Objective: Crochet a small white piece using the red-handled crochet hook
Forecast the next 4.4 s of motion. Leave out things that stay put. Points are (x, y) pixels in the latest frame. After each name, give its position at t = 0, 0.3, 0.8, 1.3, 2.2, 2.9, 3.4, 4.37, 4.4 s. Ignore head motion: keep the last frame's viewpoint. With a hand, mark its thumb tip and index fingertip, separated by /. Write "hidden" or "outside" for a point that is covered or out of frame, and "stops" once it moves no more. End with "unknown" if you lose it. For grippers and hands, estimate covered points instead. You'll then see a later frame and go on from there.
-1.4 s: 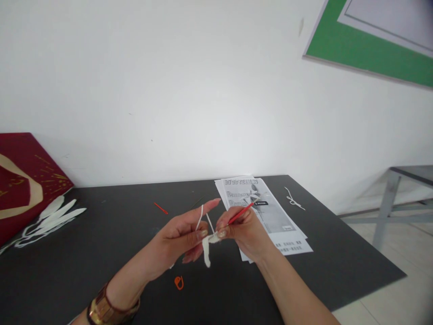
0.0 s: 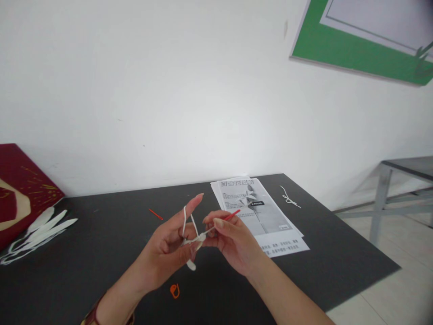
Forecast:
red-handled crochet hook: (223, 221) (218, 219) (219, 221) (203, 240) (215, 233) (221, 227) (225, 230) stops
small white crochet piece: (196, 247) (187, 244) (189, 231) (178, 234) (170, 246) (165, 249) (166, 251) (169, 259) (170, 259)
loose bundle of white yarn: (164, 269) (170, 268) (168, 267) (173, 267) (168, 283) stops
left hand: (201, 241)/(197, 195) (193, 234)/(187, 190) (189, 218)/(172, 187) (183, 224)/(181, 187) (175, 244)/(190, 191) (167, 248)/(194, 196) (167, 253)/(199, 202) (164, 265)/(207, 215) (163, 265)/(207, 215)
right hand: (214, 221)/(210, 221) (226, 211)/(223, 213) (218, 222)/(218, 217) (211, 257)/(196, 250) (221, 232)/(219, 227) (230, 223)/(227, 221) (236, 229)/(232, 226) (236, 224)/(233, 221) (236, 224)/(233, 221)

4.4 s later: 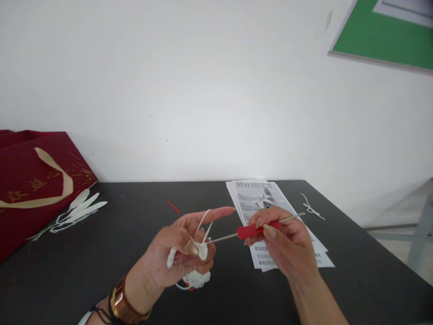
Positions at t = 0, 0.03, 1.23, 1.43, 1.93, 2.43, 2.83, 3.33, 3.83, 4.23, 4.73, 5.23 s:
red-handled crochet hook: (256, 229) (256, 229) (254, 233) (253, 233) (253, 226) (238, 215) (236, 216) (234, 217) (234, 217) (233, 218) (238, 221) (240, 221)
small white crochet piece: (196, 251) (196, 251) (196, 259) (196, 260) (200, 254) (213, 227) (214, 226) (211, 230) (210, 227) (210, 229) (217, 226) (221, 227)
left hand: (192, 256)/(231, 213) (191, 255)/(231, 213) (192, 262)/(232, 221) (193, 263)/(231, 221) (203, 259)/(230, 220) (221, 228)/(223, 200) (221, 221)/(225, 202) (226, 223)/(216, 190) (223, 220)/(200, 181) (225, 221)/(202, 183) (220, 217)/(212, 188) (218, 219)/(208, 188)
right hand: (265, 226)/(262, 223) (265, 225)/(261, 222) (265, 225)/(261, 225) (264, 223)/(261, 226) (262, 211)/(261, 222) (246, 205)/(240, 211) (242, 209)/(241, 214) (241, 210)/(241, 214) (241, 208)/(240, 214) (240, 210)/(240, 214) (225, 223)/(225, 216) (226, 227)/(226, 214)

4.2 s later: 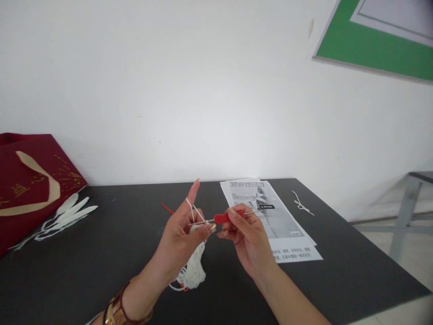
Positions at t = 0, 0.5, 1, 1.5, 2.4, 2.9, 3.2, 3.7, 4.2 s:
red-handled crochet hook: (225, 218) (230, 220) (232, 220) (237, 221) (235, 227) (236, 223) (236, 224) stops
small white crochet piece: (203, 229) (210, 226) (213, 226) (217, 228) (212, 236) (216, 234) stops
left hand: (217, 221)/(195, 184) (212, 217)/(205, 189) (211, 219)/(200, 189) (211, 219)/(199, 186) (217, 231)/(215, 194) (221, 231)/(205, 187) (221, 231)/(208, 187) (214, 225)/(208, 190) (217, 228)/(205, 186)
right hand: (232, 210)/(232, 214) (217, 223)/(217, 216) (218, 227)/(219, 214) (222, 226)/(227, 220) (216, 235)/(222, 227) (227, 221)/(223, 222) (221, 234)/(223, 225) (220, 235)/(225, 228) (228, 225)/(223, 223)

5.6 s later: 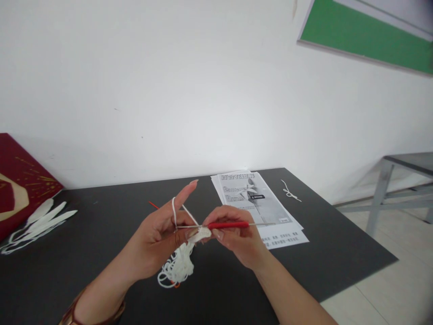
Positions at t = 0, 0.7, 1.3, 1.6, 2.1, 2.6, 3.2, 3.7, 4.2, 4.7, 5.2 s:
left hand: (195, 228)/(192, 183) (194, 230)/(194, 185) (184, 232)/(199, 196) (194, 239)/(204, 198) (200, 233)/(192, 182) (200, 231)/(192, 182) (201, 234)/(193, 183) (199, 235)/(190, 182) (198, 231)/(194, 183) (200, 231)/(195, 185) (195, 233)/(194, 183)
right hand: (211, 233)/(207, 225) (208, 236)/(211, 224) (211, 237)/(211, 229) (205, 240)/(201, 235) (206, 234)/(205, 226) (202, 234)/(203, 224) (205, 232)/(208, 223) (206, 234)/(211, 225) (208, 235)/(214, 225) (211, 234)/(217, 225) (213, 233)/(212, 224)

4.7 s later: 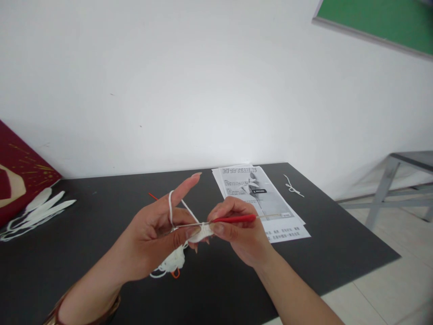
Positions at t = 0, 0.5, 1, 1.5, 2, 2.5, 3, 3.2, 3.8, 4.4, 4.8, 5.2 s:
right hand: (212, 228)/(218, 219) (213, 228)/(213, 219) (207, 234)/(211, 221) (208, 234)/(210, 224) (207, 240)/(210, 224) (207, 233)/(210, 223) (205, 233)/(209, 224) (204, 234)/(209, 225) (205, 233)/(209, 225) (206, 233)/(209, 224) (209, 232)/(209, 225) (205, 232)/(208, 224)

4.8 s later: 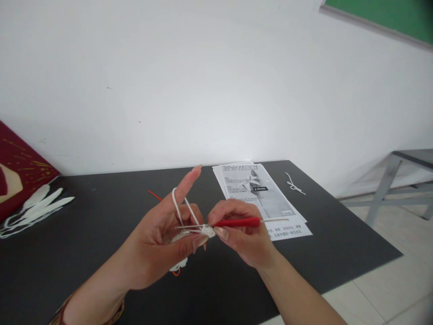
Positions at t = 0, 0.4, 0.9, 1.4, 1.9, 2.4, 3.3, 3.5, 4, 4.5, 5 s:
red-handled crochet hook: (235, 222) (235, 222) (235, 222) (236, 222) (236, 222) (219, 233) (228, 218) (231, 218) (235, 220) (232, 218) (224, 203)
small white crochet piece: (207, 231) (205, 231) (206, 232) (203, 234) (200, 237) (189, 239) (200, 229) (201, 232) (202, 231) (201, 228) (199, 216)
left hand: (202, 234)/(195, 170) (204, 235)/(196, 169) (204, 234)/(196, 170) (200, 228)/(198, 172) (194, 229)/(202, 182) (196, 226)/(198, 185) (209, 222)/(197, 176) (204, 227)/(196, 171) (202, 229)/(199, 174) (205, 226)/(188, 170) (203, 216)/(183, 168)
right hand: (214, 232)/(214, 225) (210, 232)/(213, 223) (210, 231)/(212, 225) (208, 235)/(214, 223) (211, 232)/(217, 223) (202, 233)/(195, 232) (204, 229)/(207, 220) (210, 231)/(212, 220) (210, 231)/(215, 220) (221, 213)/(216, 211) (226, 196)/(221, 197)

